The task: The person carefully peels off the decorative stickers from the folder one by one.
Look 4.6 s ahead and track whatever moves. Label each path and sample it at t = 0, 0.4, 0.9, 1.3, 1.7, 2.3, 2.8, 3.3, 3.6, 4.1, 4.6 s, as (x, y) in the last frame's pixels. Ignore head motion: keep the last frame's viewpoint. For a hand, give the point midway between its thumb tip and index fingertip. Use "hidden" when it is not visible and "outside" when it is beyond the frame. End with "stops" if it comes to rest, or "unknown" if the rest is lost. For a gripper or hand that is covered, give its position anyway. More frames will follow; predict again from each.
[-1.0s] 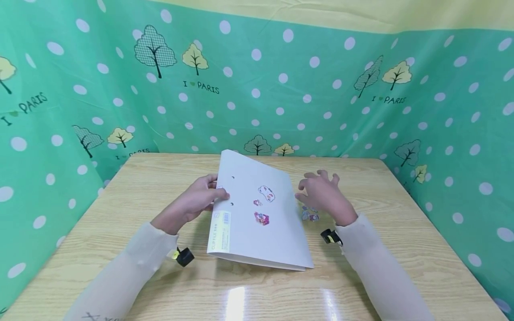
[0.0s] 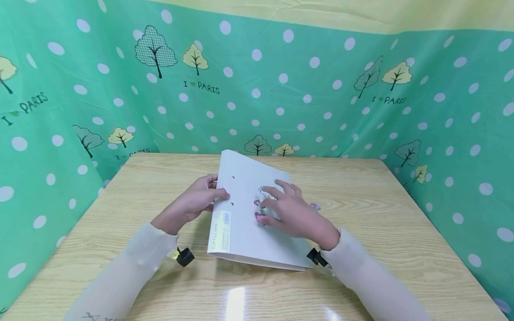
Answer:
red character sticker: (260, 218) (261, 218) (262, 216) (266, 217) (272, 213) (298, 195) (312, 201) (309, 208) stops
right hand: (256, 218) (253, 223) (259, 221) (265, 218) (276, 210) (299, 199) (313, 202) (310, 207) (309, 201) (287, 193) (268, 194)

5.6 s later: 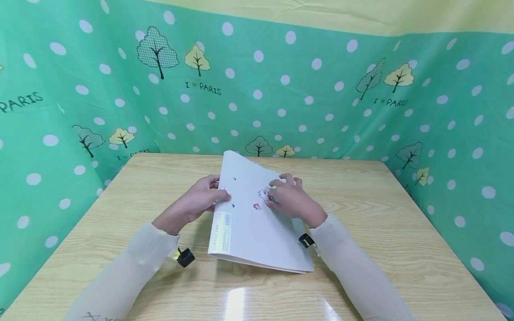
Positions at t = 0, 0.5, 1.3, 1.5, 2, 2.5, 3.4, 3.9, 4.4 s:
white cartoon sticker: (264, 195) (266, 193) (271, 188) (276, 186) (298, 179) (313, 193) hidden hidden (309, 199)
right hand: (264, 204) (267, 200) (273, 191) (277, 188) (300, 183) (315, 197) (290, 191) (265, 198) (255, 204)

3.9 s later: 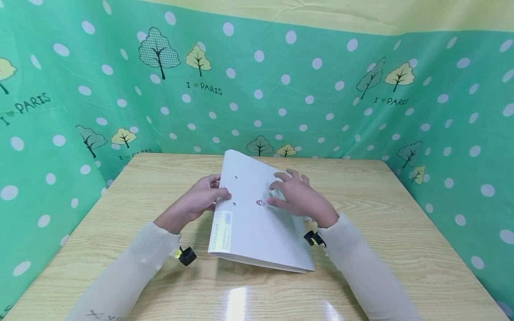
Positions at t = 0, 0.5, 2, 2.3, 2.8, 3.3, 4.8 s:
small pink sticker: (260, 202) (258, 202) (260, 202) (261, 202) (269, 193) (293, 189) (309, 195)
right hand: (266, 197) (256, 203) (257, 206) (259, 203) (269, 196) (294, 192) (315, 199)

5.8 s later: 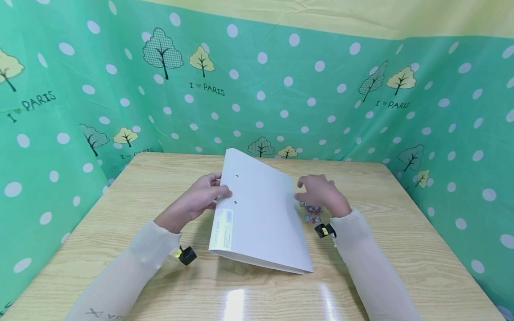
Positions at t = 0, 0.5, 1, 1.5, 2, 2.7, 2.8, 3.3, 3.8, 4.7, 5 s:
white folder: (260, 214) (259, 213) (260, 211) (262, 207) (262, 198) stops
small pink and white sticker: hidden hidden hidden (239, 162) (239, 162) (239, 162) (239, 162) (239, 162) (239, 162) (241, 155) (241, 145)
left hand: (226, 185) (225, 183) (227, 183) (230, 178) (232, 173) stops
right hand: (294, 192) (273, 197) (265, 202) (264, 201) (267, 193) (269, 185) (270, 182) (260, 156) (242, 160) (238, 154) (243, 145)

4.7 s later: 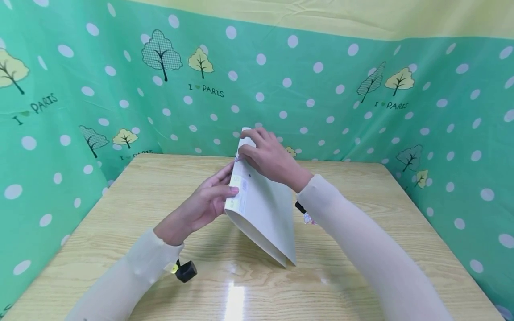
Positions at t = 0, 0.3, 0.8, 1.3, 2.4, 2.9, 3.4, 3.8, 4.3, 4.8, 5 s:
white folder: (260, 198) (260, 198) (261, 198) (262, 198) (262, 199) (262, 199) (257, 195) (249, 187) (251, 185) (254, 192) (257, 193)
small pink and white sticker: (239, 158) (238, 149) (270, 155) (303, 186) (303, 197) hidden hidden hidden hidden hidden hidden
left hand: (233, 176) (233, 176) (233, 176) (233, 176) (233, 176) (234, 178) (230, 175) (232, 162) (249, 155) (266, 168) (272, 172)
right hand: (237, 156) (242, 146) (272, 154) (304, 183) (305, 201) (283, 186) (267, 185) (257, 180) (248, 178) (254, 186) (260, 180)

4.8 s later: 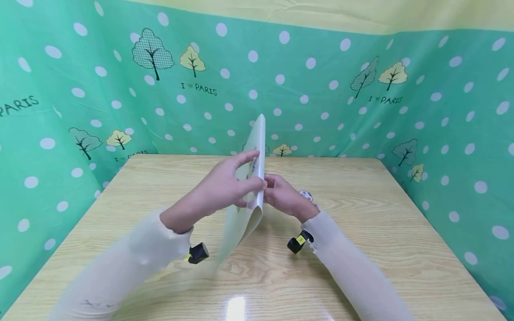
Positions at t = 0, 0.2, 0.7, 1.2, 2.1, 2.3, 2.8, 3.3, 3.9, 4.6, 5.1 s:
white folder: (247, 191) (250, 192) (254, 195) (259, 200) (248, 213) (248, 214) (248, 215) (246, 213) stops
left hand: (258, 166) (265, 170) (276, 184) (270, 203) (253, 228) (253, 230) (254, 231) (250, 226) (218, 188) (205, 181) (202, 183)
right hand: (249, 185) (255, 178) (271, 164) (283, 169) (279, 204) (279, 206) (281, 206) (281, 201) (269, 200) (263, 207) (264, 206)

